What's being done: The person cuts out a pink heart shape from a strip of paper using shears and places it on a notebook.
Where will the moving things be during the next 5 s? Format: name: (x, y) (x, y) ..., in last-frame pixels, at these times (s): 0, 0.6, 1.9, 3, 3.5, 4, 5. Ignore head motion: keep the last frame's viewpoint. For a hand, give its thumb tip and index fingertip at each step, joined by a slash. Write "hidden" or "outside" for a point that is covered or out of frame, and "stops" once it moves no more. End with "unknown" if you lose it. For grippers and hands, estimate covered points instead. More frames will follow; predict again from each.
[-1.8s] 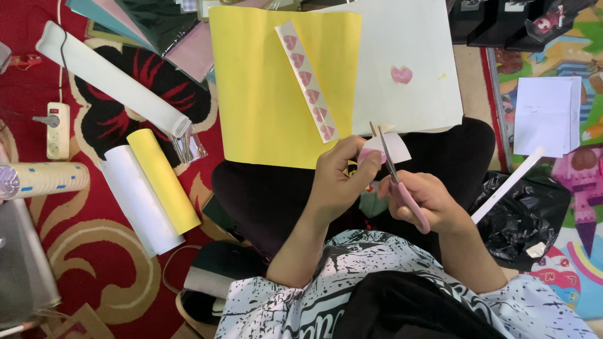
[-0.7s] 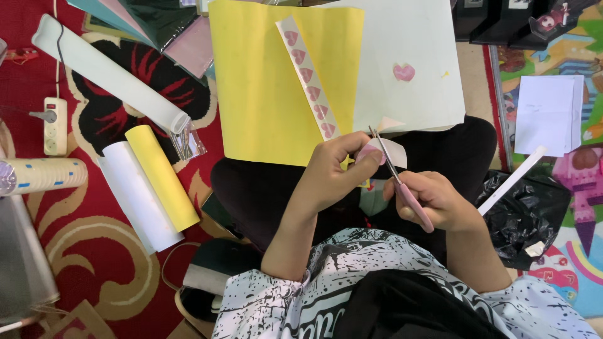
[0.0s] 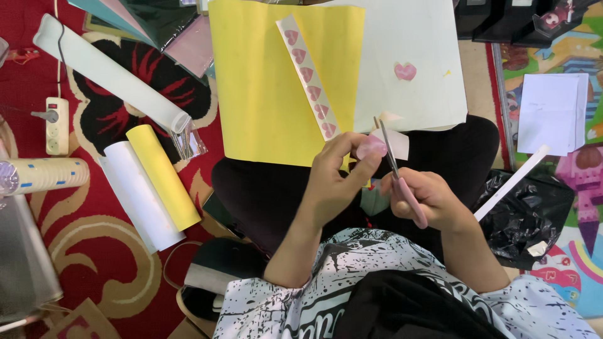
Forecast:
pink-handled scissors: (399, 179) (395, 191) (394, 188) stops
pink heart cutout: (372, 149) (372, 164) (369, 160) (365, 160) stops
left hand: (382, 154)/(373, 157) (378, 160)/(372, 175) (378, 159)/(370, 173) (374, 161)/(369, 175) (374, 159)/(371, 170) (372, 160)/(367, 175) (374, 160)/(366, 174)
right hand: (393, 205)/(381, 195) (398, 225)/(375, 204) (397, 219)/(381, 204) (401, 219)/(385, 209) (399, 219)/(384, 209) (392, 214)/(380, 205) (388, 216)/(381, 207)

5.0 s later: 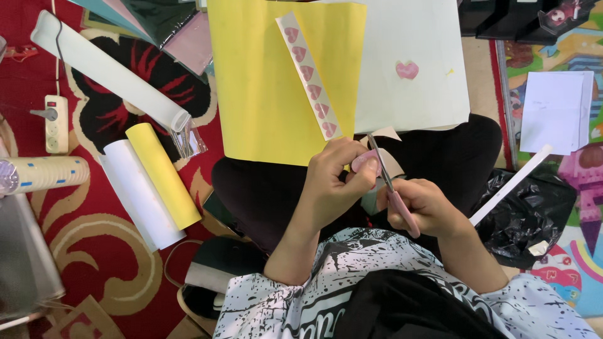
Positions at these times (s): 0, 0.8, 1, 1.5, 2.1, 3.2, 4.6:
pink-handled scissors: (392, 191) (432, 155) (442, 143) (455, 132) (451, 142) (466, 142) (457, 151)
pink heart cutout: (366, 161) (361, 156) (374, 163) (399, 152) (405, 156) (408, 183) (403, 174)
left hand: (376, 162)/(368, 175) (370, 156)/(363, 168) (382, 164)/(370, 178) (377, 160)/(383, 140) (395, 155)/(392, 159) (401, 178)/(389, 194) (392, 163)/(385, 181)
right hand: (390, 218)/(383, 208) (402, 186)/(399, 165) (406, 173)/(407, 154) (411, 145)/(408, 146) (411, 160)/(410, 159) (438, 148)/(430, 180) (416, 164)/(412, 174)

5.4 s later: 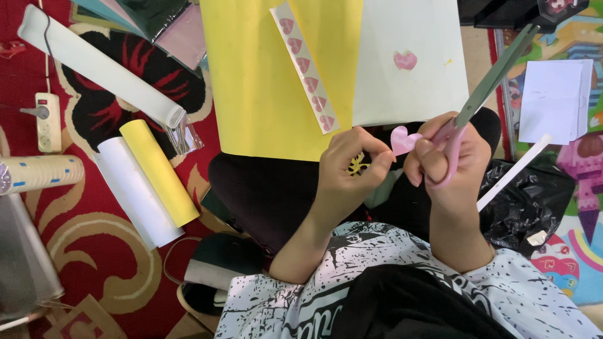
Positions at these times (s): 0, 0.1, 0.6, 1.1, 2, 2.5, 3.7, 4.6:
pink-handled scissors: (461, 122) (461, 122) (464, 112) (469, 101) (397, 94) (428, 47) (430, 58) (430, 97)
pink heart cutout: (404, 141) (404, 140) (412, 139) (383, 121) (364, 114) (405, 58) (413, 55) (404, 58)
left hand: (390, 153)/(391, 158) (394, 152)/(393, 158) (403, 157)/(399, 162) (375, 136)/(378, 149) (365, 127)/(364, 132) (316, 120)/(318, 115) (395, 63)/(399, 56) (302, 89)/(288, 79)
right hand: (420, 144)/(420, 141) (418, 144)/(416, 143) (434, 122)/(431, 159) (437, 111)/(431, 120) (370, 113)/(371, 112) (408, 58)/(414, 61) (415, 72)/(414, 58) (408, 115)/(433, 112)

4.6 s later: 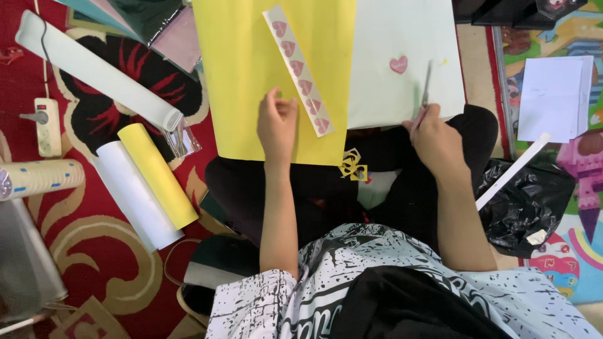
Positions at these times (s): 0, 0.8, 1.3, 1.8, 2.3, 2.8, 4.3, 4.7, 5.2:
pink-handled scissors: (423, 104) (368, 139) (365, 183) (377, 182) (380, 177) (375, 169) (350, 123) (385, 112) (400, 126)
strip of pink heart stickers: (299, 71) (292, 102) (266, 144) (281, 165) (283, 167) (279, 158) (283, 103) (279, 107) (279, 107)
white paper square with one pink heart: hidden hidden hidden hidden hidden hidden (355, 95) (355, 95) (368, 81)
left hand: (294, 100)/(280, 90) (318, 103)/(316, 93) (335, 127)/(307, 96) (362, 146)/(339, 125) (365, 146)/(346, 129) (358, 140)/(338, 118) (338, 100)/(317, 79) (347, 86)/(352, 77) (365, 81)/(366, 69)
right hand: (401, 122)/(427, 118) (358, 168)/(362, 144) (363, 213)/(349, 189) (373, 215)/(366, 205) (368, 208)/(360, 190) (366, 198)/(359, 177) (344, 132)/(343, 134) (374, 128)/(370, 120) (392, 148)/(389, 135)

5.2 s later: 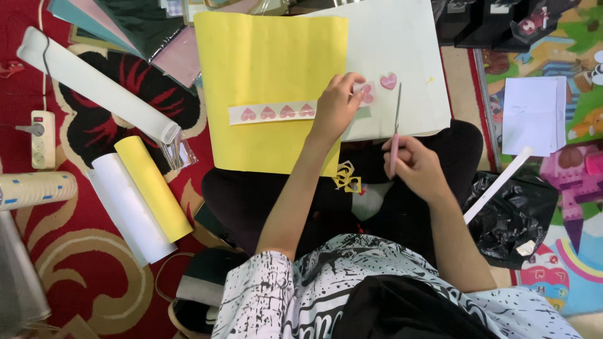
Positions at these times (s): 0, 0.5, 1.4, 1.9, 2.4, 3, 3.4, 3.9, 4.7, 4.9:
pink-handled scissors: (395, 136) (368, 192) (390, 200) (391, 202) (388, 202) (386, 202) stops
white paper square with one pink heart: (365, 93) (354, 131) (366, 160) (368, 165) (367, 163) stops
left hand: (362, 93)/(363, 82) (347, 134)/(340, 129) (369, 162)/(360, 166) (368, 172)/(360, 171) (370, 174)/(361, 172) (369, 172)/(358, 171) (369, 174)/(359, 169) (370, 173)/(360, 169) (368, 168)/(358, 167) (364, 164)/(358, 167)
right hand: (387, 156)/(385, 144) (360, 223)/(351, 200) (394, 238)/(370, 214) (391, 238)/(375, 214) (389, 236)/(374, 216) (386, 237)/(370, 215) (382, 234)/(369, 215) (380, 234)/(368, 216) (377, 230)/(369, 212) (375, 231)/(368, 211)

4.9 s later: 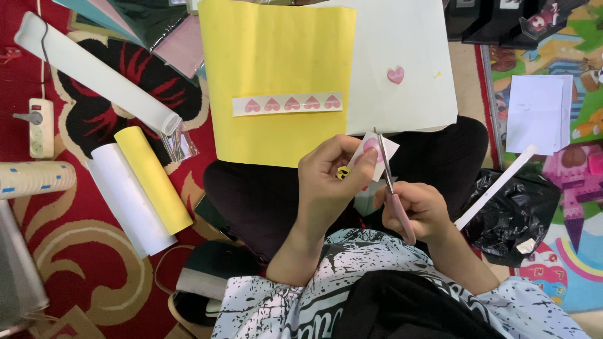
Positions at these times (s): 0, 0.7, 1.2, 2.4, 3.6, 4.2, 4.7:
pink-handled scissors: (391, 191) (396, 196) (403, 196) (400, 196) stops
white paper square with one pink heart: (374, 152) (380, 156) (389, 166) (385, 166) (381, 167) stops
left hand: (374, 153)/(369, 157) (378, 152)/(374, 158) (393, 167)/(388, 166) (387, 167)/(380, 169) (383, 167)/(377, 171) (382, 169)/(374, 174) (381, 161)/(378, 168)
right hand: (383, 222)/(376, 203) (389, 229)/(377, 212) (404, 235)/(392, 219) (393, 233)/(382, 215) (386, 228)/(379, 207) (383, 226)/(377, 204) (389, 233)/(381, 216)

